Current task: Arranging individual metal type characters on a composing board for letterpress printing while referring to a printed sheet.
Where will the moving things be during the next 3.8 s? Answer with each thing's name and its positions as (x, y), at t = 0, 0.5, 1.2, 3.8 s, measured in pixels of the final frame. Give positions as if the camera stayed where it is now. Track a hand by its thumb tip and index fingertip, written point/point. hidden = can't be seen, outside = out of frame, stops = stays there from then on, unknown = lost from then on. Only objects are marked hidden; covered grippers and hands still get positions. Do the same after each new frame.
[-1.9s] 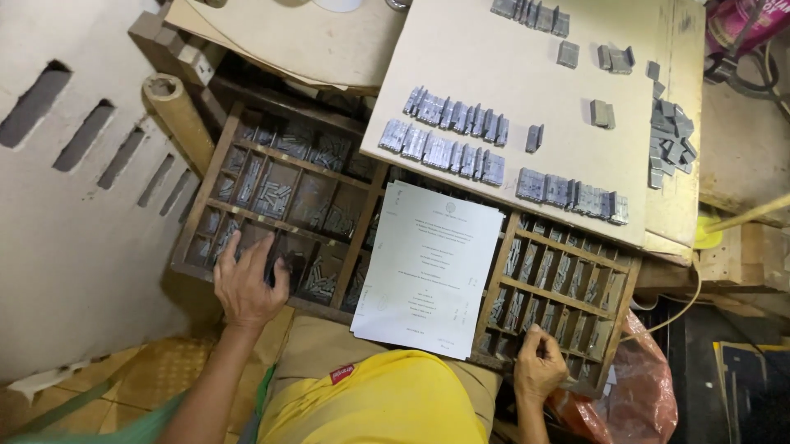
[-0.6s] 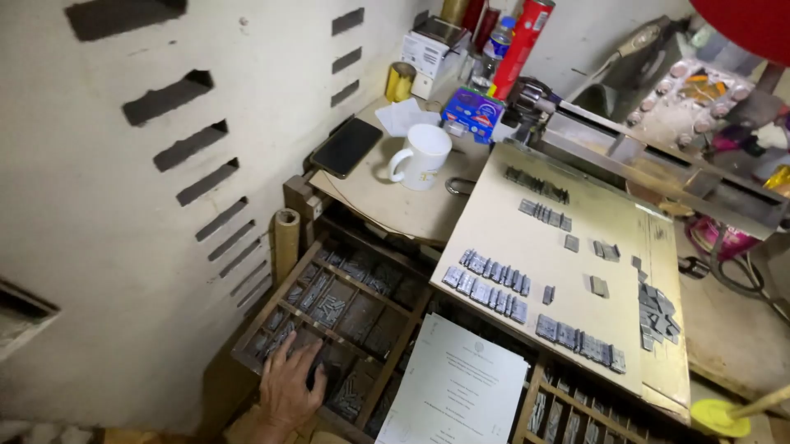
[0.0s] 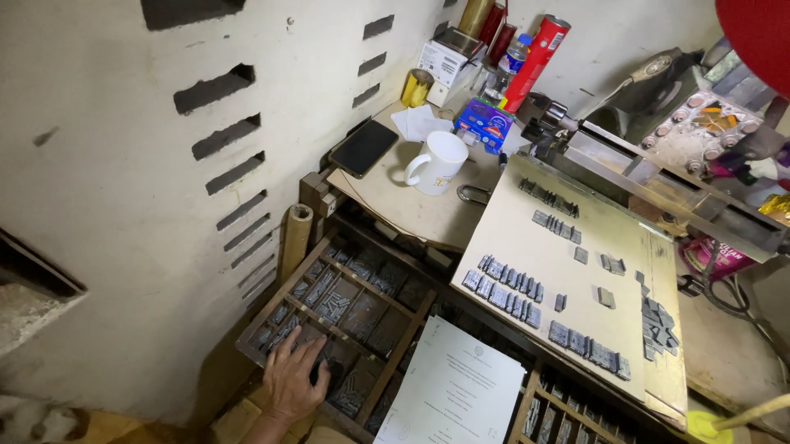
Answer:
stack of printed paper sheets: (453, 390) (453, 390) (468, 405) (466, 420)
left hand: (324, 361)/(324, 338) (327, 367)/(332, 340) (403, 433)/(398, 394) (403, 403)/(405, 411)

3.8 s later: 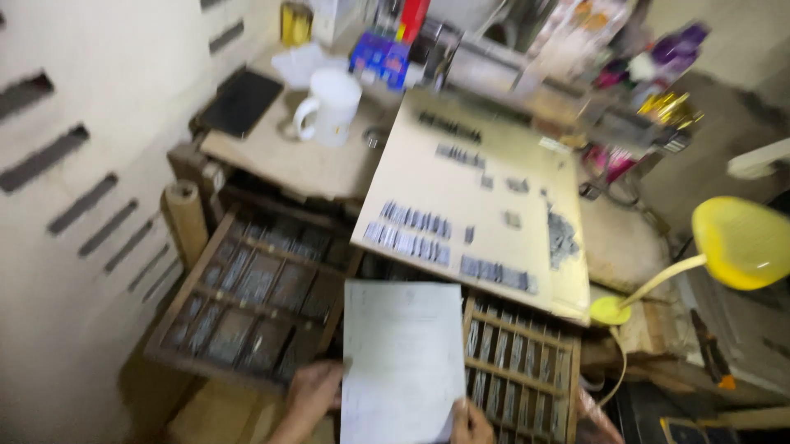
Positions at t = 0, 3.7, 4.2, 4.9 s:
stack of printed paper sheets: (402, 364) (418, 350) (420, 350) (379, 343)
left hand: (343, 361)/(348, 368) (331, 355)/(334, 358) stops

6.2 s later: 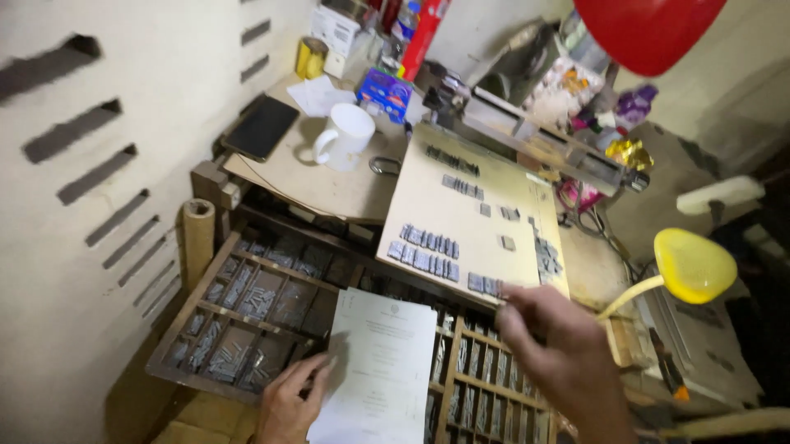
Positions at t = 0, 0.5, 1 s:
small bunch of metal type: (451, 326) outside (390, 438)
left hand: (323, 374)/(326, 356) outside (398, 443)/(405, 429)
right hand: (504, 317)/(496, 301) outside (552, 394)/(556, 391)

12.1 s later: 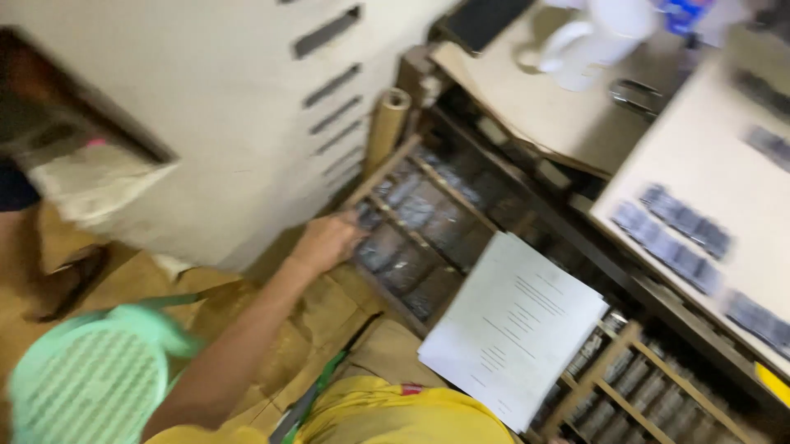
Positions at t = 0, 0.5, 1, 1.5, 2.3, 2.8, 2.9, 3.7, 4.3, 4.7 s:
small bunch of metal type: hidden hidden (536, 379) (542, 395) hidden hidden hidden hidden hidden hidden
left hand: (364, 241)/(364, 241) (362, 234)/(364, 229) (528, 371)/(535, 372) (535, 397)/(538, 384) (502, 403)/(511, 391) (516, 415)/(526, 402) (518, 418)/(528, 405) outside (520, 435)/outside (527, 441)/outside
right hand: (529, 420)/(530, 414) outside (561, 424)/(561, 401) (551, 411)/(549, 401) outside outside outside outside (626, 341)/(640, 348) (655, 346)/(649, 359)

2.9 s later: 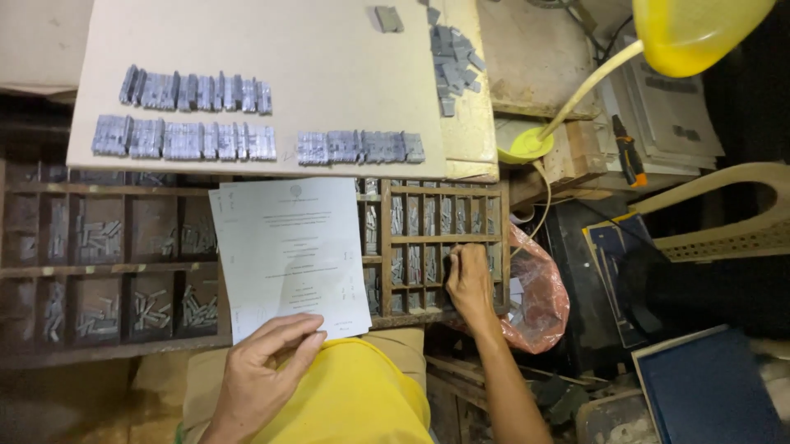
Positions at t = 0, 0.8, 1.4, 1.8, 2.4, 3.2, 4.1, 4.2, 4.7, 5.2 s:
thin metal type piece: hidden hidden hidden hidden hidden hidden hidden hidden (402, 289) (401, 310)
left hand: (319, 342)/(322, 322) (377, 335)/(415, 320) (331, 351)/(352, 342) (336, 353)/(347, 343) (331, 334)/(334, 320) (354, 339)/(380, 317) (332, 318)/(320, 283) (335, 321)/(319, 283) (340, 316)/(340, 299) (367, 328)/(369, 304)
right hand: (457, 256)/(457, 260) (410, 323)/(415, 289) (399, 185)/(412, 181) (417, 172)/(419, 185) (396, 302)/(394, 289) (385, 327)/(376, 324) (426, 173)/(426, 182) (428, 179)/(430, 186) (406, 295)/(404, 279) (411, 315)/(405, 309)

